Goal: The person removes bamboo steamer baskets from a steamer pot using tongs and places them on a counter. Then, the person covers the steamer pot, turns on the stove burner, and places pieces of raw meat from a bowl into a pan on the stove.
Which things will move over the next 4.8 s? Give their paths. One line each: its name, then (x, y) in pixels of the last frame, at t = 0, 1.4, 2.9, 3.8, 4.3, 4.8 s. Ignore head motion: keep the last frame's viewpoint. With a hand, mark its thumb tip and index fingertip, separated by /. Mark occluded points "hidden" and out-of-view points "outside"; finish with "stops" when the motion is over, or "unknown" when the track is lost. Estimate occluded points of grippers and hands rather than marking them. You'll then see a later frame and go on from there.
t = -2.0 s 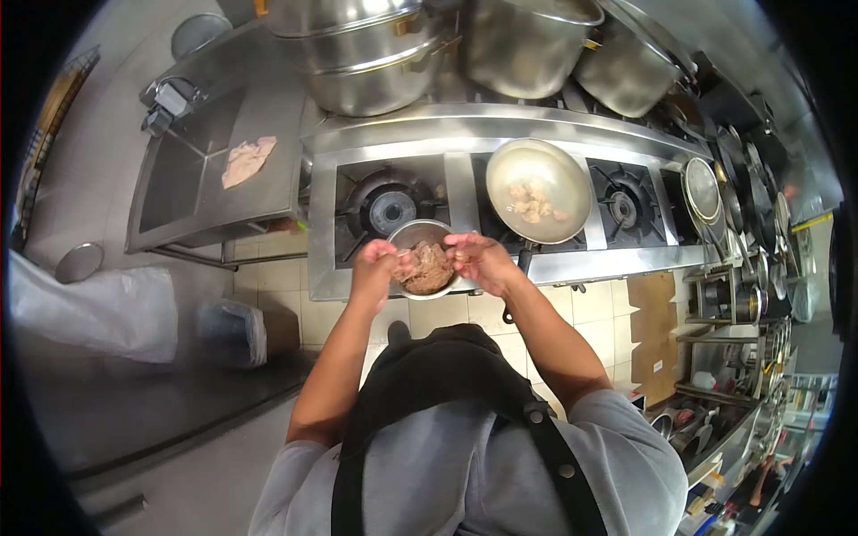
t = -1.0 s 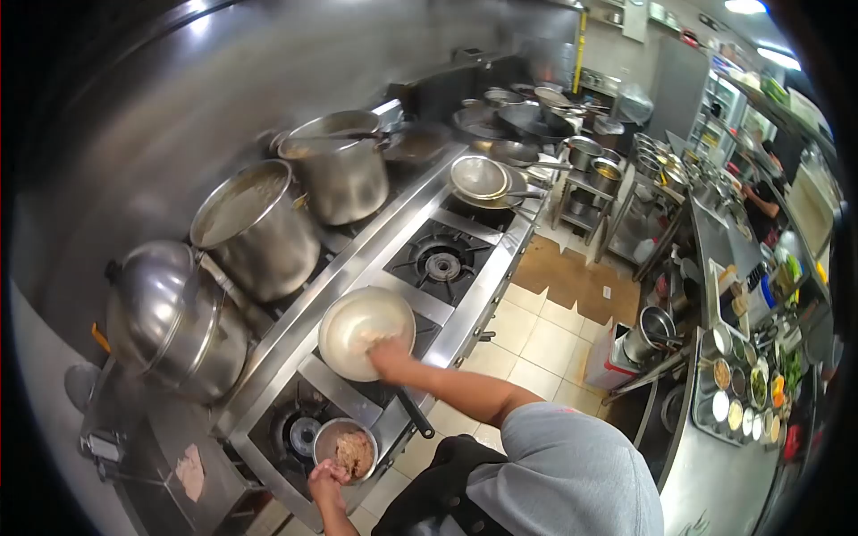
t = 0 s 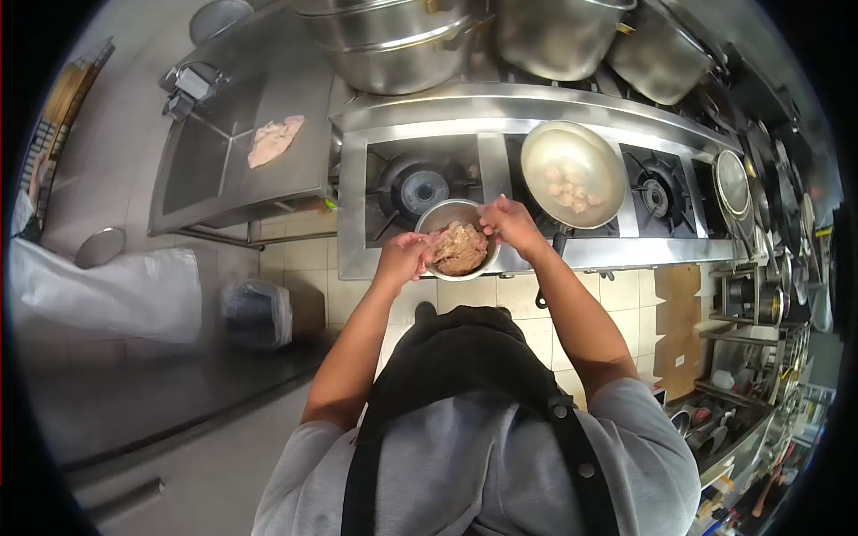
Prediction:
small clump of raw meat: hidden (444, 233) (453, 225) (545, 220) (596, 198) (604, 167)
piece of raw meat: hidden hidden hidden (424, 241) (440, 254) (434, 252)
left hand: (426, 236)/(429, 238) (420, 258)/(415, 262) (443, 236)/(441, 231) (427, 222)/(426, 225) (444, 227)/(447, 233) (430, 224)/(432, 243)
right hand: (485, 206)/(484, 214) (451, 243)/(449, 237) (458, 229)/(455, 219) (545, 188)/(551, 204) (602, 166)/(590, 185) (604, 162)/(603, 166)

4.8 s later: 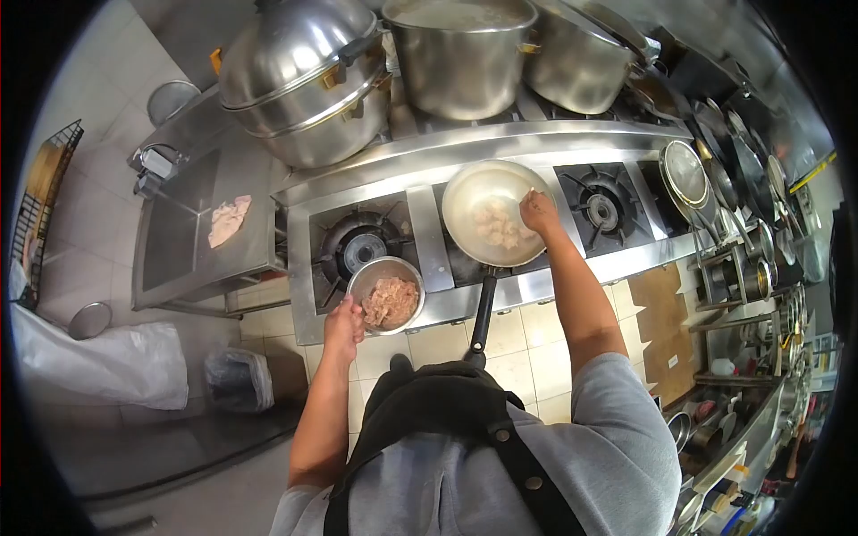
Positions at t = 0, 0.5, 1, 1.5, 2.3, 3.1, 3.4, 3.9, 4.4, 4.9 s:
piece of raw meat: (358, 316) (371, 315) (394, 293) (470, 224) hidden hidden hidden hidden hidden hidden
left hand: (350, 291)/(355, 308) (366, 311)/(367, 302) (374, 280)/(395, 275) (340, 305)/(340, 302) (362, 311)/(358, 315) (369, 308)/(364, 311) (370, 312)/(365, 314) (361, 312)/(359, 313) (352, 273)/(367, 272) (367, 279)/(363, 275)
right hand: (526, 193)/(527, 197) (528, 192)/(528, 189) (394, 287)/(397, 278) (465, 228)/(465, 223) (388, 287)/(393, 287) (393, 301)/(400, 295) (398, 297)/(400, 292) (381, 296)/(382, 289) (355, 292)/(367, 278) (372, 288)/(375, 277)

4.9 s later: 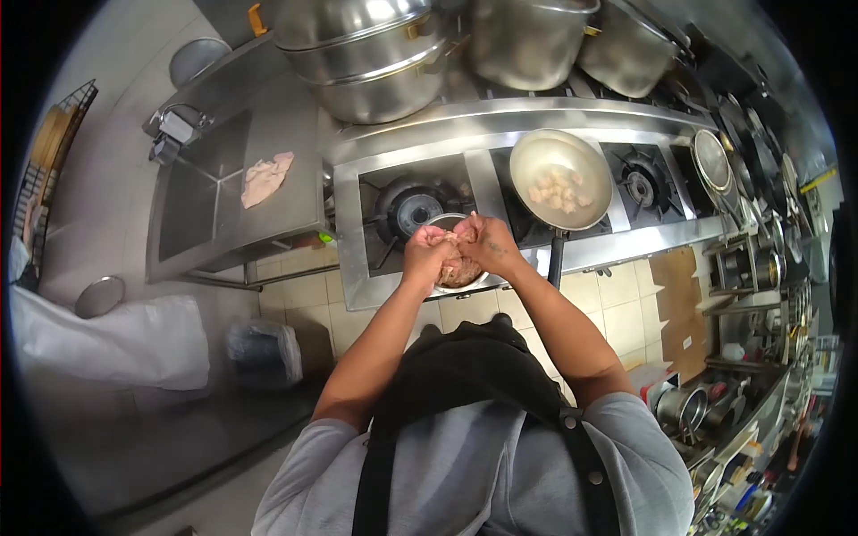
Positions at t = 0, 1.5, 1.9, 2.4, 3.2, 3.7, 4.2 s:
left hand: (453, 233)/(446, 230) (429, 250)/(430, 238) (442, 247)/(439, 236) (441, 243)/(441, 237) (436, 235)/(434, 228) (451, 239)/(452, 234) (443, 244)/(439, 235)
right hand: (461, 242)/(462, 230) (466, 233)/(457, 229) (452, 250)/(448, 242) (464, 236)/(456, 234) (460, 240)/(454, 229) (460, 221)/(450, 219) (448, 251)/(439, 237)

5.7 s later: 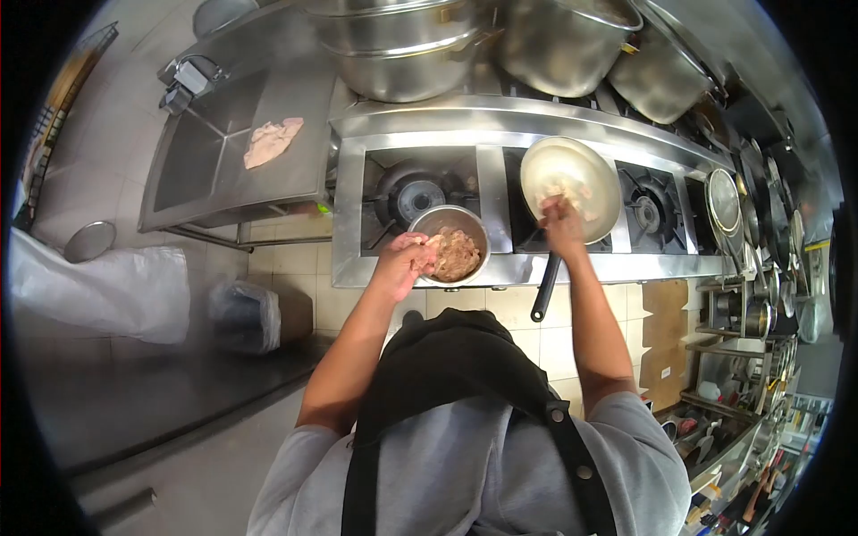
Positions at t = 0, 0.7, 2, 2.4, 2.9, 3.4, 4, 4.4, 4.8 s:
handful of raw meat: (426, 255) (446, 243) (463, 234) (444, 236) (451, 237) (447, 241) (433, 251) (423, 256) (415, 258)
left hand: (424, 245)/(425, 236) (452, 244)/(452, 229) (445, 244)/(442, 236) (447, 241)/(444, 231) (438, 242)/(441, 234) (452, 239)/(453, 242) (429, 242)/(427, 238) (426, 250)/(429, 242) (396, 225)/(425, 242)
right hand: (548, 198)/(545, 205) (449, 263)/(457, 222) (475, 215)/(463, 215) (449, 222)/(440, 220) (457, 239)/(454, 234) (446, 252)/(449, 216) (480, 223)/(467, 227) (551, 190)/(548, 197) (521, 212)/(530, 200)

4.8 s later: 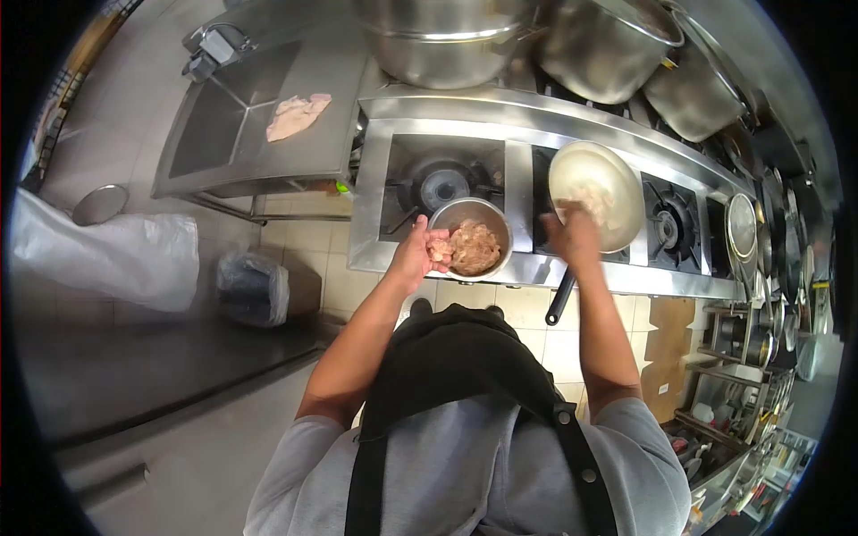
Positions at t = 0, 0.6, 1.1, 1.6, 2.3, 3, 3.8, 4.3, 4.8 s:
handful of raw meat: (438, 249) (564, 191) hidden hidden hidden hidden hidden hidden hidden
handful of raw meat: hidden hidden hidden (470, 237) (467, 224) (465, 225) (449, 227) (461, 238) (458, 234)
left hand: (423, 213)/(450, 233) (441, 227)/(439, 226) (433, 247)/(430, 250) (436, 254)/(433, 262) (470, 233)/(472, 224) (466, 231)/(465, 216) (445, 220)/(446, 217) (457, 232)/(458, 229) (454, 221)/(455, 225)
right hand: (549, 214)/(559, 202) (560, 187)/(558, 192) (469, 239)/(468, 215) (470, 243)/(467, 230) (468, 234)/(466, 219) (471, 228)/(471, 222) (478, 232)/(482, 227) (472, 248)/(467, 223) (479, 237)/(470, 224)

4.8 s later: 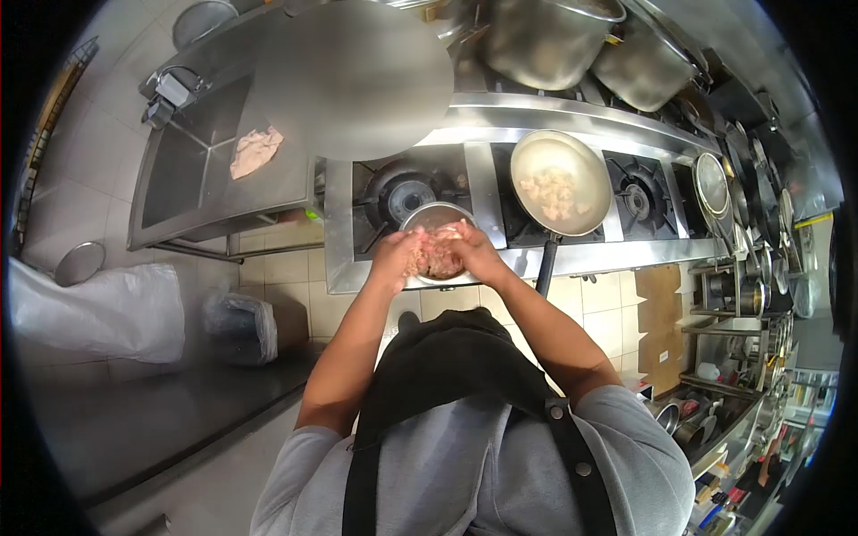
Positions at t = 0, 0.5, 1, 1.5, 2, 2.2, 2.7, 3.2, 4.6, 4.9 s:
handful of raw meat: (429, 241) (417, 249) (433, 254) (427, 250) (439, 235) (437, 237) (440, 238) (416, 250) (435, 259) (469, 234)
left hand: (422, 229)/(425, 234) (420, 248)/(411, 227) (435, 247)/(429, 234) (439, 242)/(429, 234) (436, 231)/(434, 228) (431, 229)/(430, 228) (430, 240)/(428, 234) (407, 242)/(414, 235) (404, 217)/(444, 232) (423, 208)/(446, 226)
right hand: (450, 241)/(440, 230) (569, 172)/(559, 176) (590, 175)/(588, 177) (553, 179)/(556, 165) (446, 232)/(449, 226) (446, 228)/(447, 227) (456, 240)/(452, 236) (538, 193)/(527, 196) (441, 271)/(438, 251) (474, 226)/(474, 219)

